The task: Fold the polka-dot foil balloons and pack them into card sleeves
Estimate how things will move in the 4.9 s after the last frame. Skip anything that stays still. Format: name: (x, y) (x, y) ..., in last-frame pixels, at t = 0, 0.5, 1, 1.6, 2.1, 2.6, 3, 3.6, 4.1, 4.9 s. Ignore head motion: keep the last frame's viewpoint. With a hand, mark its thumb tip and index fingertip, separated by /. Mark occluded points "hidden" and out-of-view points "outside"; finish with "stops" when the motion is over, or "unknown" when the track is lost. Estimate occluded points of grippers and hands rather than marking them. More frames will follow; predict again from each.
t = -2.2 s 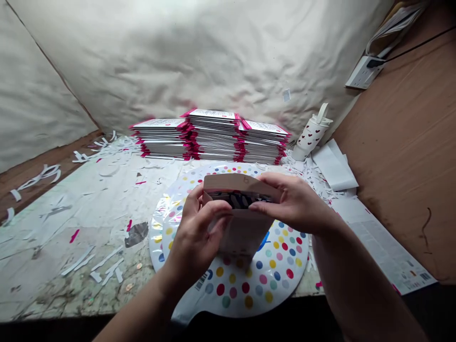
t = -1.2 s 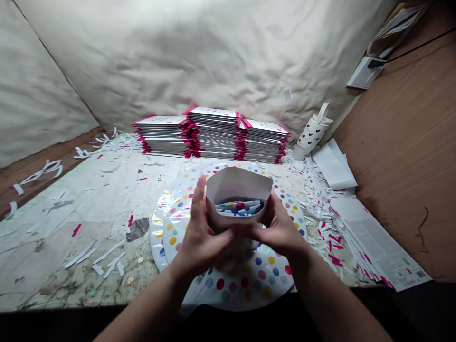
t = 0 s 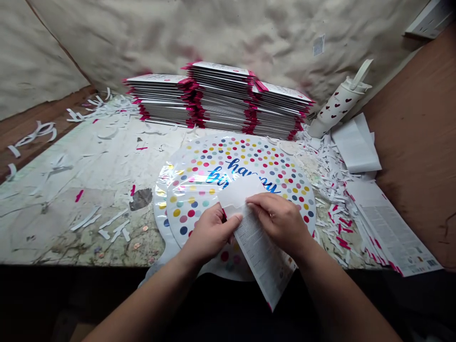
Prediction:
white and pink card sleeve: (256, 239) (260, 248) (261, 245) (259, 249) (248, 188) (236, 197) (236, 191) (232, 190) (233, 189) (222, 181)
left hand: (246, 215)/(242, 218) (245, 208)/(244, 215) (240, 206)/(239, 216) (247, 207)/(243, 218) (241, 207)/(234, 186) (221, 245)/(224, 234) (230, 212)/(225, 208) (224, 213)/(224, 218) (225, 217)/(226, 228) (179, 186)/(187, 162)
right hand: (254, 205)/(245, 203) (257, 210)/(249, 212) (285, 198)/(281, 202) (260, 206)/(259, 212) (258, 215)/(252, 185) (250, 244)/(243, 230) (253, 215)/(249, 208) (241, 226)/(230, 214) (238, 224)/(228, 213) (262, 160)/(260, 142)

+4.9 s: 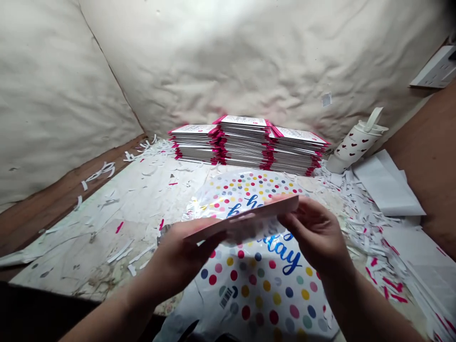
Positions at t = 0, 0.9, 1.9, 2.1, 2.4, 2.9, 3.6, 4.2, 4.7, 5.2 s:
white and pink card sleeve: (246, 222) (193, 128) stops
polka-dot foil balloon: (260, 245) (260, 227) (263, 232) (263, 236) (258, 230) (262, 210) (259, 198) (257, 200) (254, 201) (233, 193)
right hand: (288, 214)/(285, 197) (302, 320)/(277, 295) (274, 284)/(275, 295) (282, 296)/(280, 301) (327, 299)/(306, 260) (332, 232)/(325, 236) (264, 207)/(263, 193) (272, 231)/(278, 210) (305, 216)/(322, 206) (219, 234)/(204, 214)

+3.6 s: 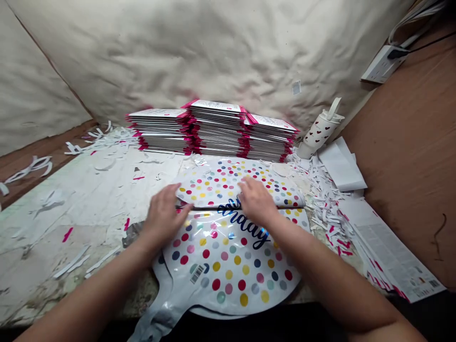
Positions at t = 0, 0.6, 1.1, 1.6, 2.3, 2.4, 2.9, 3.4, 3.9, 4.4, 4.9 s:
polka-dot foil balloon: (235, 186) (234, 188) (231, 189) (208, 184) (217, 171) (253, 162) (224, 238) (226, 239) (226, 242) (230, 228) (229, 224)
left hand: (193, 205)/(182, 184) (217, 230)/(213, 207) (252, 234)/(238, 205) (225, 248)/(229, 240) (193, 234)/(191, 209) (193, 233)/(187, 206) (165, 193)/(168, 182) (193, 196)/(199, 179) (210, 185)/(217, 182) (235, 225)/(245, 210) (241, 272)/(238, 236)
right hand: (241, 194)/(239, 181) (249, 216)/(255, 196) (278, 199)/(292, 189) (196, 227)/(177, 208) (227, 183)/(223, 182) (275, 160)/(271, 156) (256, 264)/(241, 258) (260, 264)/(244, 258) (261, 265)/(244, 258) (270, 230)/(272, 242) (263, 215)/(264, 217)

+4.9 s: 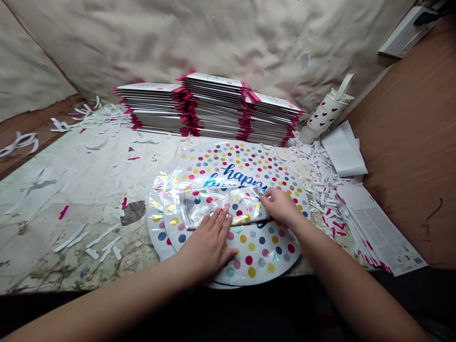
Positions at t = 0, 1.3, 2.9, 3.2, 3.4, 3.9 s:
polka-dot foil balloon: (227, 206) (249, 221) (217, 201) (199, 202) (210, 234) (275, 188)
white and pink card sleeve: (380, 229) (380, 229) (380, 212) (303, 181) (271, 209) (271, 226)
left hand: (238, 250)/(236, 217) (224, 230)/(230, 232) (204, 198)/(208, 195) (178, 202)/(180, 189) (190, 227)/(199, 211) (285, 255)/(279, 239)
right hand: (261, 198)/(262, 200) (260, 226)/(257, 230) (377, 230)/(374, 230) (315, 223)/(306, 200) (253, 245)/(251, 211) (280, 189)/(282, 189)

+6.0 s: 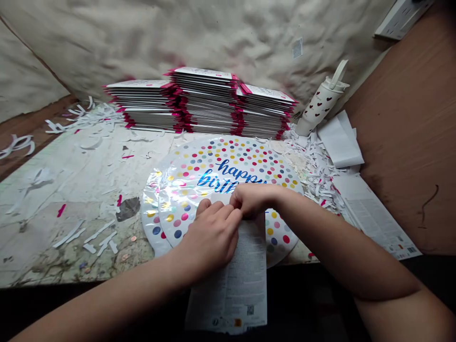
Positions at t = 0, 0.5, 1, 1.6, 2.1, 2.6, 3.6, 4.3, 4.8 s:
polka-dot foil balloon: (246, 207) (228, 193) hidden hidden hidden hidden hidden hidden hidden
white and pink card sleeve: (232, 268) (227, 209) (248, 243) (247, 254) (250, 260) (233, 199) (220, 197) (220, 194) (224, 196)
left hand: (233, 225)/(234, 226) (223, 216)/(202, 176) (224, 215)/(224, 222) (233, 224)/(233, 235) (236, 228)/(229, 244) (234, 223)/(236, 223) (214, 222)/(211, 217) (210, 216)/(209, 216) (215, 217)/(214, 214)
right hand: (244, 214)/(239, 217) (255, 204)/(250, 194) (260, 182)/(255, 190) (242, 216)/(234, 218) (242, 224)/(239, 230) (260, 231)/(257, 196) (234, 227)/(229, 220) (228, 234)/(217, 225) (225, 223)/(222, 216)

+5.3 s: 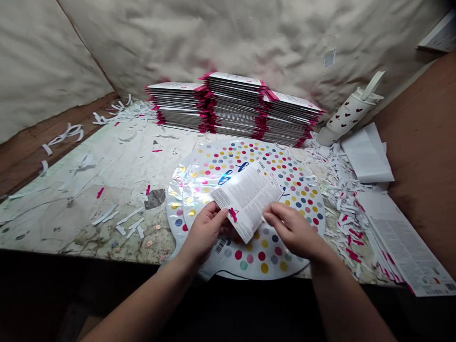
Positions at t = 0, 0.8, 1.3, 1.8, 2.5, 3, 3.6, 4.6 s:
white and pink card sleeve: (247, 199) (267, 177) (166, 80) (175, 82) stops
polka-dot foil balloon: (281, 198) (281, 198) (281, 198) (254, 176) (260, 194) (258, 195) (266, 189) (249, 165)
left hand: (234, 209)/(232, 206) (224, 197)/(220, 162) (162, 83)/(169, 81) unknown
right hand: (266, 215)/(269, 225) (300, 171)/(294, 160) (294, 196)/(289, 188) (284, 255)/(267, 240) (278, 252)/(261, 241) (300, 266)/(292, 230) (298, 271)/(289, 227) (304, 168)/(313, 169)

